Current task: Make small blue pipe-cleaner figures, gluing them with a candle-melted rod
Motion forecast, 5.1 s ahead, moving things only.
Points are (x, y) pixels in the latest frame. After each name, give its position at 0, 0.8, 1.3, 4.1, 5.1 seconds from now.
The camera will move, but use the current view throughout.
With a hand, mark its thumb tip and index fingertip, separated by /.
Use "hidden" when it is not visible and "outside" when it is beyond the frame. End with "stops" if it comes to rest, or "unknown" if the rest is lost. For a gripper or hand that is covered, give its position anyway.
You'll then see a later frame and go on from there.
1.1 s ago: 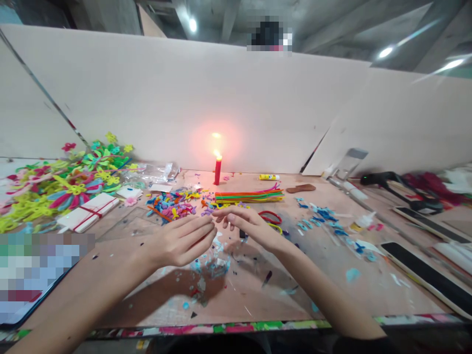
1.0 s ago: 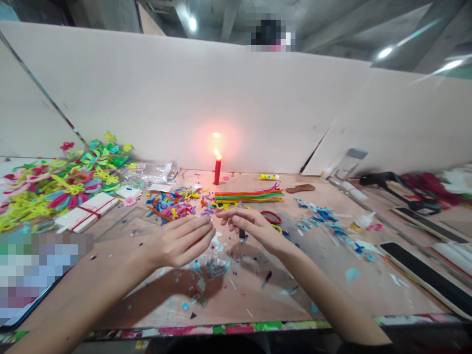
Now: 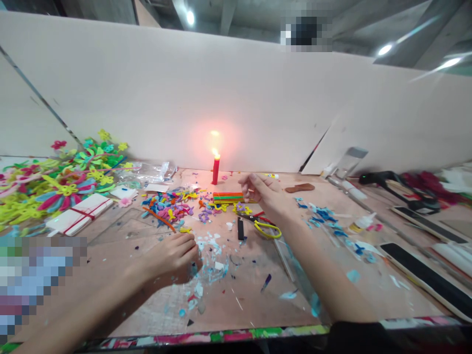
left hand: (196, 252)/(197, 252) (194, 231)/(206, 226) (208, 243)/(214, 239) unknown
right hand: (248, 175)/(238, 185) (218, 227)/(209, 229) (229, 189)/(222, 200) (227, 181)/(229, 195) (224, 183)/(221, 193)

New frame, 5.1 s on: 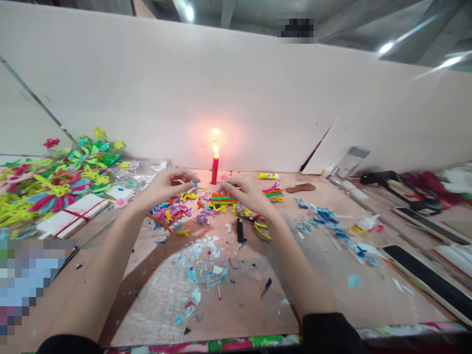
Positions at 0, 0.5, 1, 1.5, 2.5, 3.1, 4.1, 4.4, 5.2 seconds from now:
small blue pipe-cleaner figure: (195, 184) (198, 187) (199, 188) (199, 187) (204, 191) hidden (276, 227) (276, 224) (275, 223)
long translucent glue rod: (283, 263) (283, 263) (283, 263) (283, 263) hidden hidden hidden (307, 258) (333, 257)
left hand: (197, 185)/(198, 185) (200, 187)/(201, 187) (200, 189)/(202, 188) (201, 188)/(201, 187) (203, 190)/(204, 190) (266, 232)/(265, 235) (281, 222)/(274, 225) (279, 220)/(273, 221) (277, 217)/(272, 220)
right hand: (222, 184)/(219, 195) (219, 200)/(218, 206) (237, 196)/(234, 192) (250, 178)/(246, 184) (289, 248)/(282, 237) (291, 250)/(282, 240) unknown

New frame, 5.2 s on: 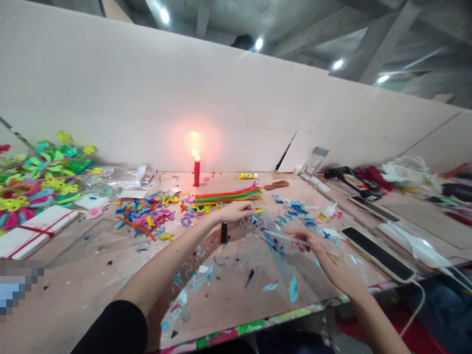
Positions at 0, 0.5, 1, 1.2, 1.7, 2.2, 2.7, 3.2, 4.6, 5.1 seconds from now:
small blue pipe-cleaner figure: (254, 218) (255, 222) (233, 206) (223, 199) (191, 175) (185, 169) stops
long translucent glue rod: (301, 242) (389, 231) (399, 206) (387, 201) (292, 167) (237, 132) (217, 155) (214, 159) (209, 164) (217, 151)
left hand: (256, 213)/(252, 216) (257, 217)/(253, 220) (256, 229)/(253, 232) (247, 211)/(246, 215) (190, 172)/(191, 173) (186, 169)/(185, 167) (187, 171)/(187, 169) (186, 171)/(185, 171) (184, 170)/(183, 170) (182, 168)/(180, 166)
right hand: (306, 238)/(289, 235) (385, 209)/(345, 212) (446, 190)/(388, 188) (432, 182)/(372, 191) (291, 149)/(277, 158) (246, 125)/(234, 128) (214, 149)/(212, 152) (211, 153)/(208, 155) (205, 159)/(206, 158) (224, 146)/(216, 145)

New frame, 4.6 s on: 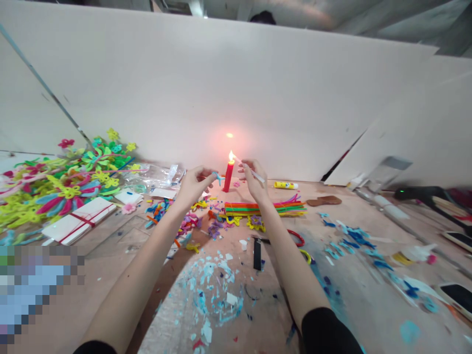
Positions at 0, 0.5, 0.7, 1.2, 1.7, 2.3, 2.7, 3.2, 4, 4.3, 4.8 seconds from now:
small blue pipe-cleaner figure: (218, 177) (218, 176) (220, 174) (228, 174) (231, 171) (236, 169) stops
long translucent glue rod: (252, 172) (271, 157) (283, 155) (290, 161) (291, 166) (299, 180) (301, 185) (301, 187) (301, 188) stops
left hand: (218, 175)/(217, 175) (218, 173)/(215, 170) (220, 173)/(216, 171) (225, 173)/(222, 171) (224, 171)/(222, 170) (229, 170)/(227, 168) stops
right hand: (243, 164)/(242, 162) (270, 150)/(259, 148) (283, 146)/(272, 146) (274, 154)/(270, 153) (268, 161)/(260, 158) (262, 166)/(258, 162) (256, 169)/(253, 169) (254, 170)/(252, 170) (253, 172)/(252, 171) stops

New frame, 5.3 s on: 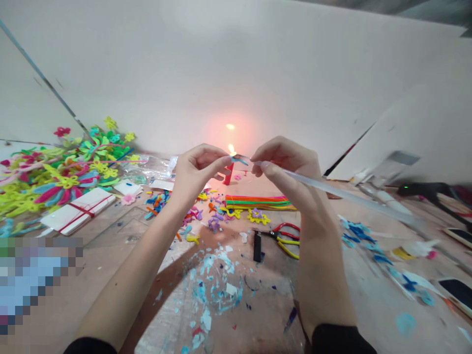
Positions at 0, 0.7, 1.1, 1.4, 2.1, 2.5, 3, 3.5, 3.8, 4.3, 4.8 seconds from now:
small blue pipe-cleaner figure: (238, 160) (239, 161) (240, 161) (239, 161) (238, 162) (237, 161) (237, 162) (238, 163) (243, 165) (238, 164) (217, 143)
long translucent glue rod: (311, 183) (317, 187) (320, 192) (319, 194) (317, 195) (316, 194) (306, 208) (296, 205) (300, 192) (374, 166) (266, 232)
left hand: (231, 160)/(228, 158) (232, 160)/(228, 158) (234, 162)/(231, 160) (234, 162)/(232, 160) (232, 162)/(229, 160) (230, 161)/(227, 160) (233, 162)/(229, 162) (235, 163)/(231, 163) (237, 166)/(234, 165) (234, 165)/(230, 163) (208, 145)/(204, 144)
right hand: (257, 163)/(256, 164) (262, 167)/(256, 166) (259, 169)/(255, 167) (260, 171)/(254, 169) (260, 171)/(253, 170) (259, 171)/(252, 169) (259, 170)/(249, 170) (259, 169)/(247, 170) (267, 159)/(256, 157) (340, 128)/(340, 120) (243, 204)/(240, 206)

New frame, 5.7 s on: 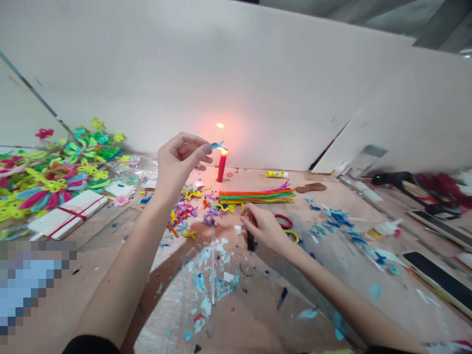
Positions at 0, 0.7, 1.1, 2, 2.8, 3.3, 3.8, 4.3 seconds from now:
black lighter: (251, 240) (253, 241) (254, 239) (258, 240) (262, 242) (267, 244) (268, 246) (268, 247)
right hand: (242, 218)/(242, 219) (250, 233)/(248, 233) (251, 234)/(250, 230) (252, 235)/(255, 234) (260, 229)/(260, 234) (259, 246)/(265, 248) (266, 241)/(268, 247) (252, 236)/(254, 237)

